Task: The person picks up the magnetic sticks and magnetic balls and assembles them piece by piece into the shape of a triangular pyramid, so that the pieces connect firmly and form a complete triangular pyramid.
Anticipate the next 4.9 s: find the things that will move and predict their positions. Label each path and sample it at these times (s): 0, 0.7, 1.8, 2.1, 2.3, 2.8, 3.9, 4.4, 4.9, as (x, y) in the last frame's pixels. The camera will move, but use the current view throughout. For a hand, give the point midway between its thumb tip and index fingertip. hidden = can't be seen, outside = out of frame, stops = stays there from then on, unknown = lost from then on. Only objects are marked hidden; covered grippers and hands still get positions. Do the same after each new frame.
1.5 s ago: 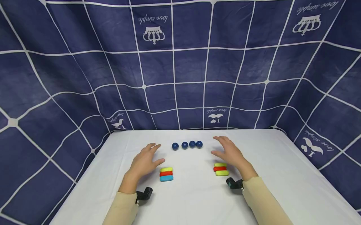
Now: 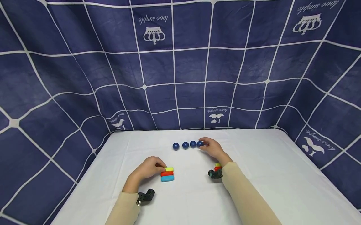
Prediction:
blue magnetic ball: (200, 144) (202, 147) (202, 154) (202, 154) (201, 155) stops
yellow magnetic stick: (168, 169) (168, 164) (180, 155) (185, 154) (187, 156) (189, 157) stops
left hand: (163, 172) (163, 167) (175, 157) (181, 156) (183, 157) (184, 159) (184, 159) (178, 152) (174, 146)
right hand: (198, 145) (201, 148) (200, 156) (199, 156) (198, 156) stops

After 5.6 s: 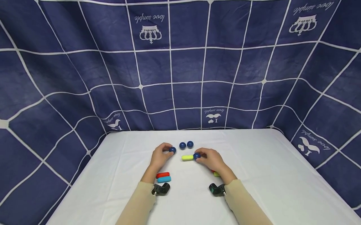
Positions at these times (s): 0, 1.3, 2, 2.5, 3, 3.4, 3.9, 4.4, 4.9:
blue magnetic ball: (173, 150) (178, 157) (178, 157) (178, 157) (178, 157) (178, 158) (179, 159) (181, 161) (182, 162)
yellow magnetic stick: hidden hidden hidden (218, 165) (218, 165) (217, 165) (215, 160) (208, 156) (203, 156)
left hand: (170, 151) (176, 158) (178, 159) (177, 158) (177, 159) (177, 159) (178, 161) (180, 163) (182, 165)
right hand: (194, 158) (194, 157) (196, 157) (208, 157) (213, 165) (214, 167) (212, 162) (205, 157) (202, 157)

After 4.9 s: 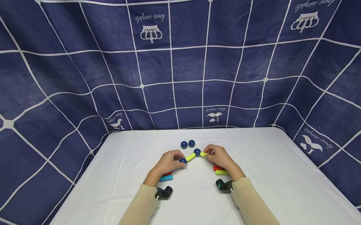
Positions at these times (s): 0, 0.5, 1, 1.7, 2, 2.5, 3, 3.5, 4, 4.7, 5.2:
blue magnetic ball: (197, 152) (196, 151) (193, 151) (187, 153) stops
blue magnetic ball: (183, 161) (184, 163) (185, 168) (183, 171) stops
blue magnetic ball: (192, 143) (192, 143) (192, 143) (192, 143) (192, 143) (192, 143) (192, 143) (192, 143) (191, 143) (194, 143) (201, 146)
yellow magnetic stick: (191, 157) (191, 157) (190, 159) (186, 161) stops
yellow magnetic stick: (205, 154) (202, 154) (201, 154) (196, 155) stops
left hand: (184, 164) (185, 166) (185, 163) (185, 155) stops
right hand: (203, 156) (200, 157) (199, 156) (195, 157) (196, 156) (210, 161) (211, 161) (200, 145) (190, 142) (192, 142) (199, 146)

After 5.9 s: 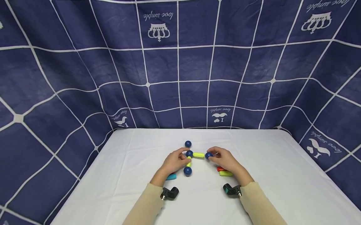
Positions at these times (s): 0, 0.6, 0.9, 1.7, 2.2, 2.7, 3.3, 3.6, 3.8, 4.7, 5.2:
blue magnetic ball: (190, 154) (189, 153) (189, 153) (188, 155) (187, 157) (186, 159) stops
blue magnetic ball: (188, 171) (188, 171) (188, 171) (191, 173) (201, 171) (202, 170) (203, 169) (203, 169) (204, 168) (205, 168) (204, 170)
blue magnetic ball: (209, 156) (207, 159) (207, 160) (206, 159) (206, 157) (204, 156) (202, 155) stops
red magnetic stick: (221, 169) (221, 169) (221, 169) (221, 169) (221, 169) (221, 169) (223, 167) (222, 160) (220, 156) (206, 157) (205, 160)
right hand: (206, 157) (205, 161) (205, 162) (204, 160) (205, 158) (215, 163) (219, 168) (216, 160) (214, 155) (204, 155) (203, 159)

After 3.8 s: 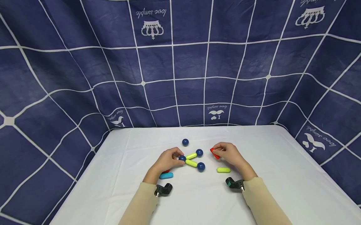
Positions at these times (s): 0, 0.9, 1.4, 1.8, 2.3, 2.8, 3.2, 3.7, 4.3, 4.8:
blue magnetic ball: (201, 166) (202, 165) (201, 168) (200, 169) (200, 168) (200, 168) (200, 168) (200, 168) (197, 172) (194, 173)
yellow magnetic stick: (223, 170) (223, 170) (223, 170) (223, 170) (223, 170) (223, 170) (223, 170) (224, 169) (217, 155) (205, 149)
red magnetic stick: (215, 154) (202, 155) (201, 158) (200, 159) (199, 159) (199, 159) (199, 158) (199, 159) (199, 163) (199, 165)
right hand: (211, 153) (201, 153) (200, 156) (199, 158) (202, 155) (210, 159) (217, 168) (219, 171) (212, 153) (203, 147)

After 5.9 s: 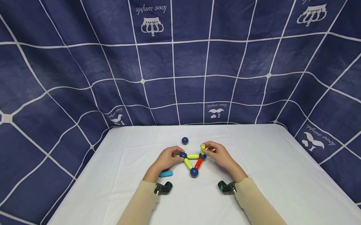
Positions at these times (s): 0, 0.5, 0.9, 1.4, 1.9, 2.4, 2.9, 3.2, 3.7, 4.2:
blue magnetic ball: (183, 156) (183, 156) (185, 152) (187, 148) stops
blue magnetic ball: (194, 172) (194, 172) (190, 169) (187, 165) (187, 165) (185, 167) (185, 166) (184, 166) stops
yellow magnetic stick: (188, 164) (188, 164) (187, 160) (187, 157) stops
red magnetic stick: hidden (163, 169) (163, 169) (163, 169) (162, 169) (166, 163) (172, 153) (174, 147) (182, 141) (189, 140)
left hand: (182, 157) (182, 157) (179, 156) (167, 166) (163, 172) (166, 165) (171, 153) (172, 147) (180, 141) (187, 140)
right hand: (201, 151) (199, 156) (201, 157) (202, 157) (203, 157) (201, 159) stops

